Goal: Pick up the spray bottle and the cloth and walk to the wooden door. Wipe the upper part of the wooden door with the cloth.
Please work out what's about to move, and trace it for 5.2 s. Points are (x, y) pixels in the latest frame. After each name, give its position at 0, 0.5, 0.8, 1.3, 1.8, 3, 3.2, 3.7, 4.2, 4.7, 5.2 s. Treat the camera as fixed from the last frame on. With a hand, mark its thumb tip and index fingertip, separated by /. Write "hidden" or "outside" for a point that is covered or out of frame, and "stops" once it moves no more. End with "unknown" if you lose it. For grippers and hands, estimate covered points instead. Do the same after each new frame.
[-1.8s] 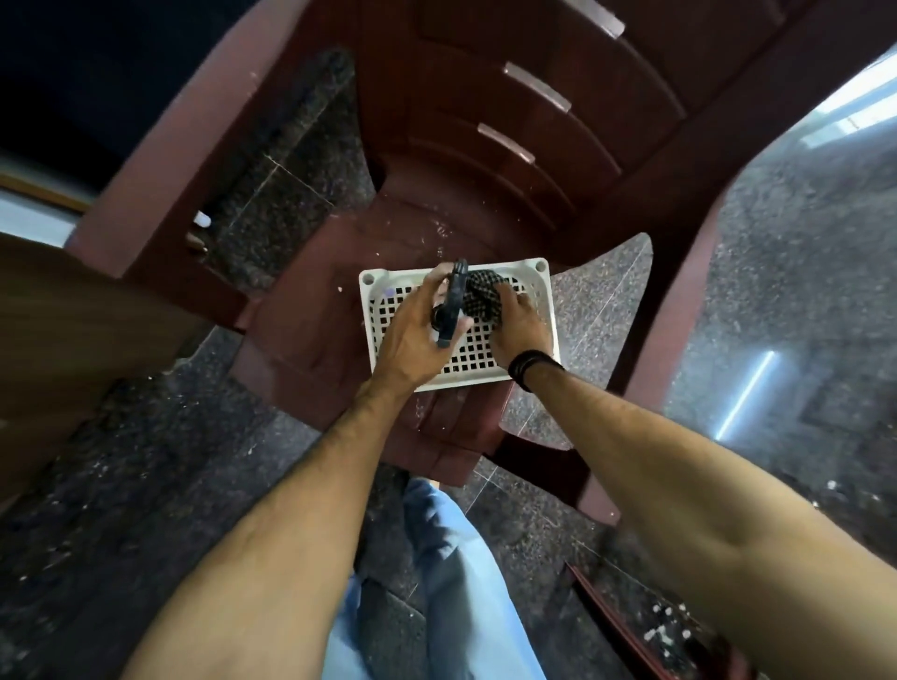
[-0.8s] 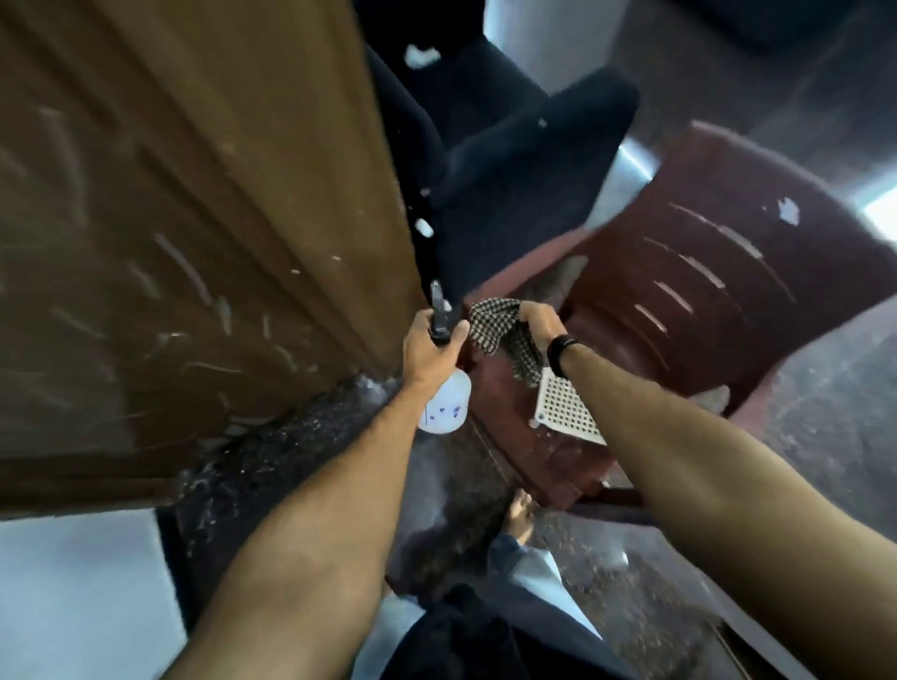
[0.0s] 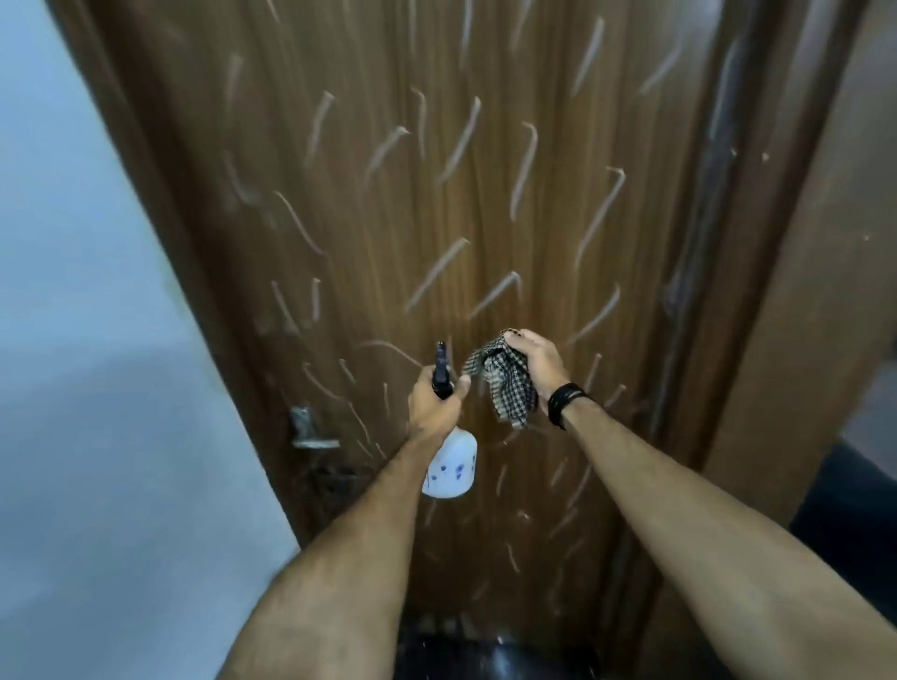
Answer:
white spray bottle with black nozzle: (448, 442) (307, 264) (243, 153) (178, 59) (153, 49) (111, 41) (99, 33) outside outside (72, 14) (75, 9)
checkered cloth: (503, 374) (354, 149) outside outside outside outside outside outside outside outside outside
left hand: (466, 377)/(453, 379) (314, 188)/(308, 194) (238, 45)/(239, 72) outside outside outside outside outside outside outside outside
right hand: (495, 330)/(497, 335) (346, 117)/(365, 113) outside outside outside outside outside outside outside (105, 2)/outside outside

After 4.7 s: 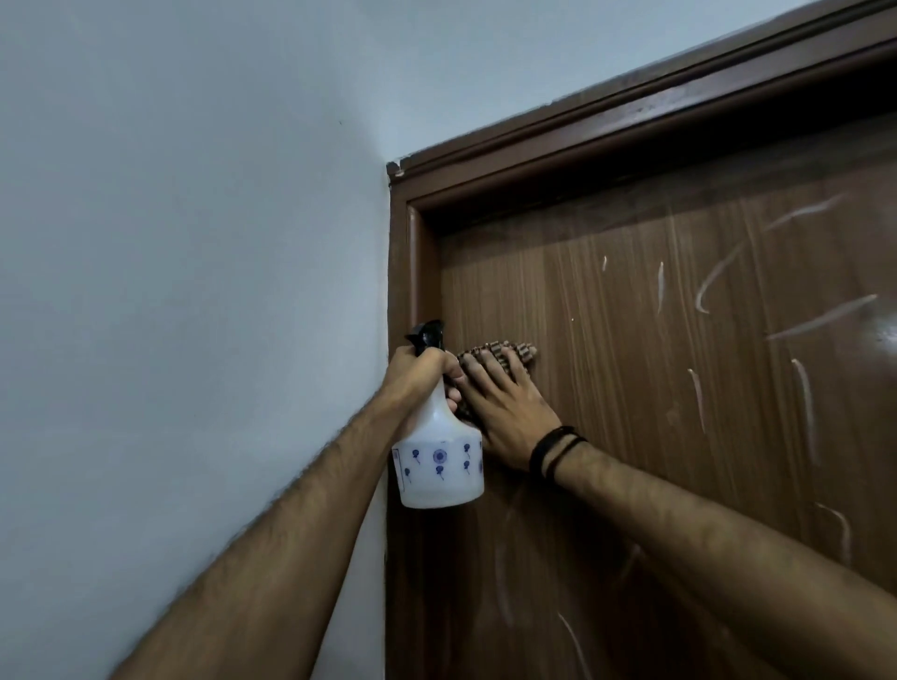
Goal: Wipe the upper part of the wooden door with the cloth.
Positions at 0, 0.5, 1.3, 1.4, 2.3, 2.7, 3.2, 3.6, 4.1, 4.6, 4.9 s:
white spray bottle with black nozzle: (437, 437) (442, 434) (546, 446) (563, 443) (555, 423) (542, 414) (606, 425) (706, 416) (765, 399) (737, 397) (732, 372)
checkered cloth: (491, 372) (496, 328) (689, 331) (709, 291) (623, 327) (601, 254) (699, 251) (821, 284) (893, 289) (774, 260) (880, 163)
left hand: (455, 381)/(460, 374) (458, 379)/(465, 372) (572, 382)/(575, 375) (592, 379)/(595, 372) (583, 362)/(588, 356) (568, 351)/(573, 343) (635, 361)/(639, 347) (741, 349)/(748, 340) (812, 334)/(813, 326) (770, 326)/(779, 315) (769, 300)/(769, 287)
right hand: (460, 422)/(462, 377) (482, 357)/(484, 311) (684, 365)/(686, 300) (701, 325)/(703, 268) (604, 359)/(603, 309) (570, 280)/(585, 232) (677, 276)/(685, 224) (797, 304)/(811, 250) (870, 308)/(875, 254) (750, 293)/(738, 244) (838, 184)/(874, 139)

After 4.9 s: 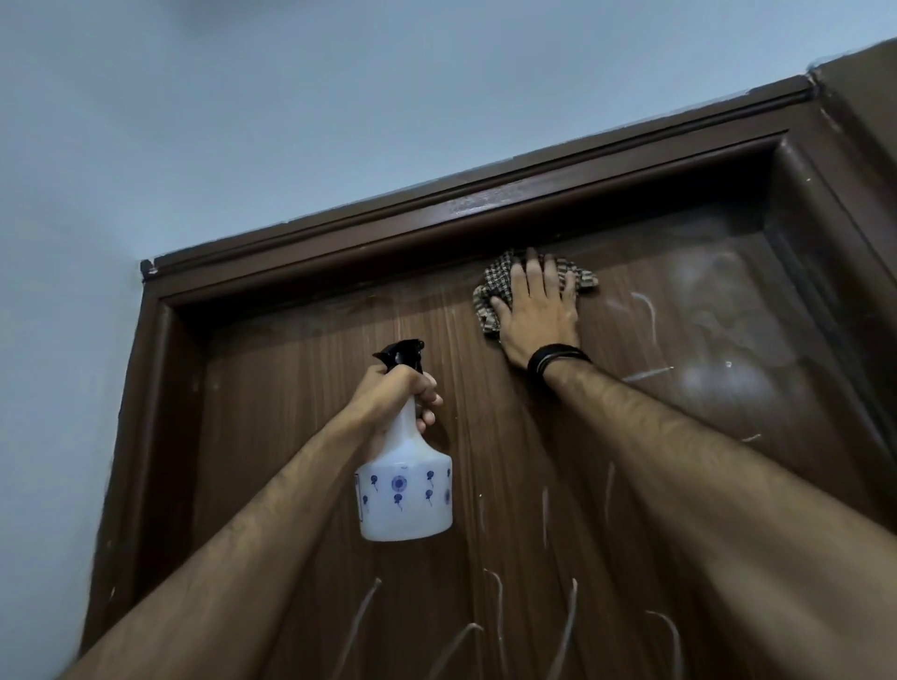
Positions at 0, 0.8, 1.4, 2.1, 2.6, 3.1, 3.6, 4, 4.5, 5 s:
white spray bottle with black nozzle: (404, 464) (426, 485) (558, 477) (583, 446) (653, 473) (656, 417) (622, 400) (589, 405) (550, 372) (498, 377)
checkered cloth: (524, 287) (530, 352) (662, 355) (636, 351) (736, 370) (739, 330) (723, 263) (689, 254) (631, 260) (618, 257)
left hand: (430, 401)/(434, 389) (446, 422)/(455, 407) (592, 412)/(595, 409) (615, 382)/(620, 376) (686, 409)/(690, 406) (688, 359)/(692, 358) (656, 343)/(660, 340) (618, 346)/(606, 342) (579, 315)/(580, 313) (528, 322)/(531, 318)
right hand: (499, 302)/(522, 269) (511, 369)/(524, 327) (644, 372)/(661, 328) (620, 384)/(614, 336) (717, 388)/(730, 342) (708, 348)/(734, 295) (686, 277)/(719, 226) (657, 267)/(683, 224) (609, 271)/(614, 233) (581, 266)/(624, 234)

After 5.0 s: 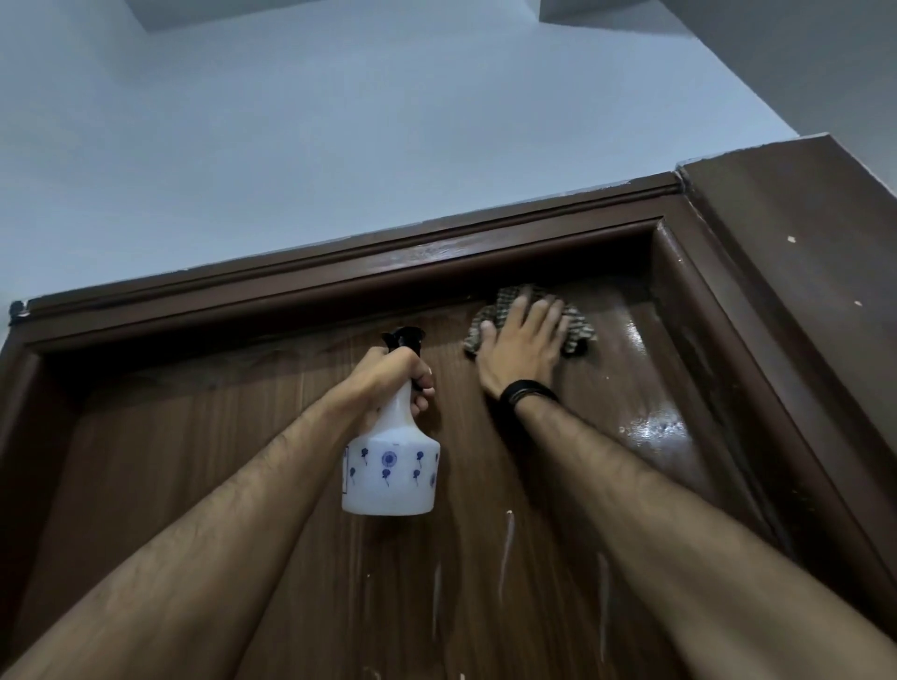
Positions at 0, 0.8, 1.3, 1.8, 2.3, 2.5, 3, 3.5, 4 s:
white spray bottle with black nozzle: (392, 442) (273, 464) (131, 505) (44, 533) outside outside (124, 520) (236, 615) outside
checkered cloth: (523, 321) (375, 369) (352, 357) (190, 386) (152, 396) (102, 399) (295, 362) (432, 399) (570, 446)
left hand: (427, 385)/(430, 380) (305, 409)/(314, 403) (175, 444)/(185, 439) (94, 465)/(107, 460) (24, 482)/(34, 476) outside/(12, 476) (168, 455)/(180, 450) (278, 534)/(291, 516) outside
right hand: (487, 328)/(529, 300) (345, 377)/(362, 333) (321, 365)/(348, 337) (174, 396)/(173, 365) (144, 401)/(149, 389) (93, 406)/(94, 391) (287, 372)/(295, 347) (427, 404)/(429, 370) (568, 451)/(574, 410)

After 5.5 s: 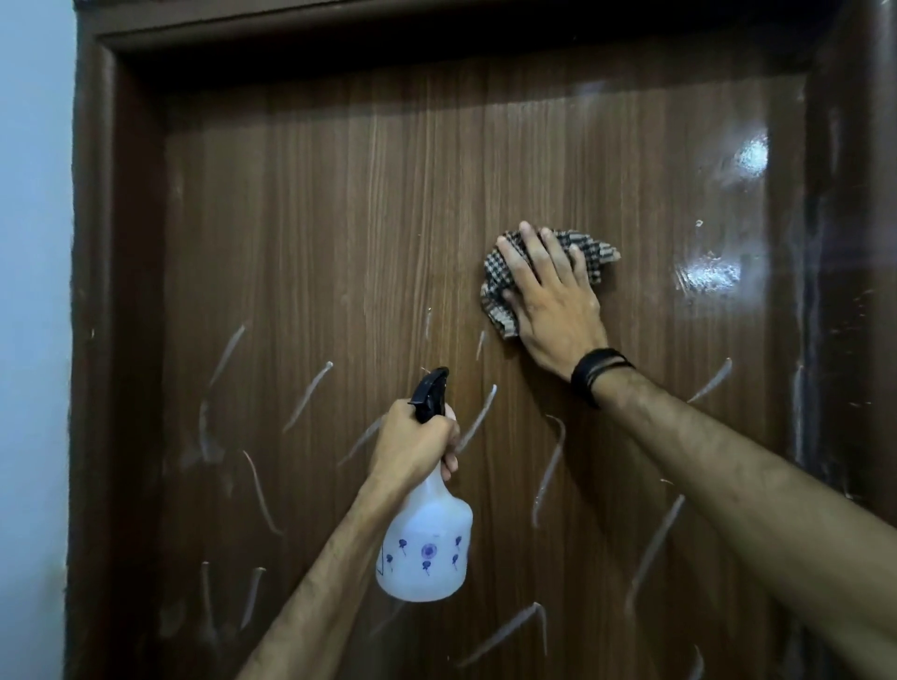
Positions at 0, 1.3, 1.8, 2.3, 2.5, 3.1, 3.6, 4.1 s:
white spray bottle with black nozzle: (426, 512) (330, 592) (310, 608) (262, 592) (238, 567) (192, 550) (148, 551) (117, 590)
checkered cloth: (533, 273) (435, 325) (400, 339) (361, 375) (340, 326) (302, 332) (251, 333) (223, 372)
left hand: (450, 436)/(460, 436) (359, 511)/(365, 507) (336, 524)/(343, 512) (297, 511)/(303, 499) (274, 493)/(279, 483) (228, 479)/(236, 469) (187, 481)/(192, 470) (161, 517)/(167, 503)
right hand: (513, 293)/(511, 245) (417, 347)/(410, 300) (383, 361)/(374, 316) (347, 398)/(332, 354) (323, 347)/(315, 303) (287, 351)/(281, 307) (239, 356)/(228, 312) (209, 395)/(194, 353)

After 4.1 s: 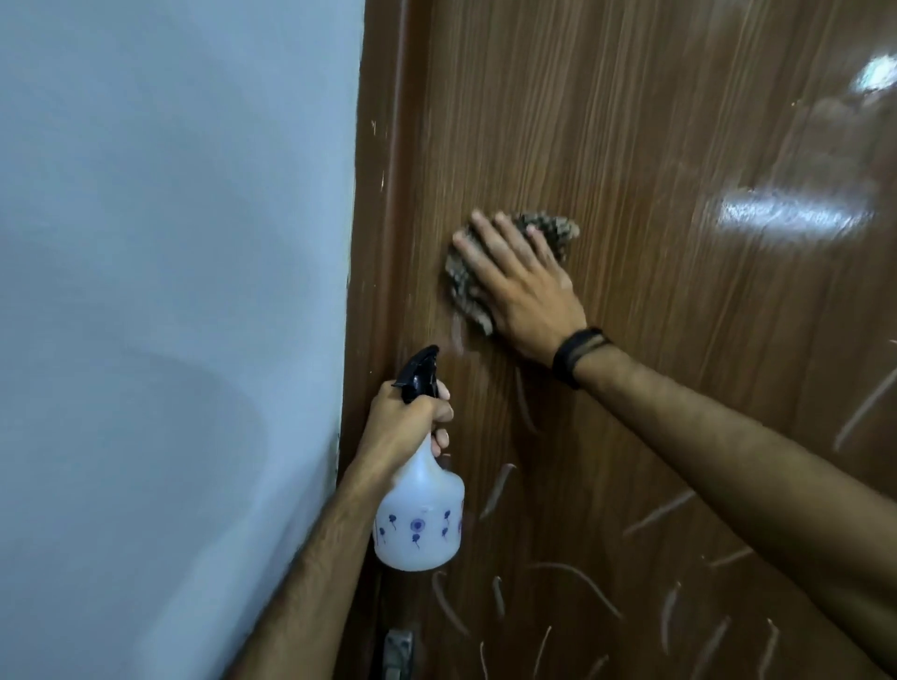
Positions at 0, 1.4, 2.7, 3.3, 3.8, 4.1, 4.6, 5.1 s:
white spray bottle with black nozzle: (419, 487) (475, 581) outside outside outside outside outside outside
checkered cloth: (503, 261) (561, 345) (531, 516) (493, 520) (475, 517) (445, 453) (442, 454) (425, 519)
left hand: (445, 415)/(452, 401) (492, 505)/(497, 490) (486, 605)/(490, 597) (441, 620)/(446, 607) (442, 626)/(447, 611) (431, 622)/(434, 608) (410, 641)/(415, 623) (428, 643)/(433, 625)
right hand: (479, 286)/(469, 233) (541, 365)/(536, 317) (532, 535)/(500, 507) (503, 537)/(462, 510) (485, 532)/(442, 507) (448, 465)/(418, 433) (443, 469)/(417, 431) (430, 540)/(396, 515)

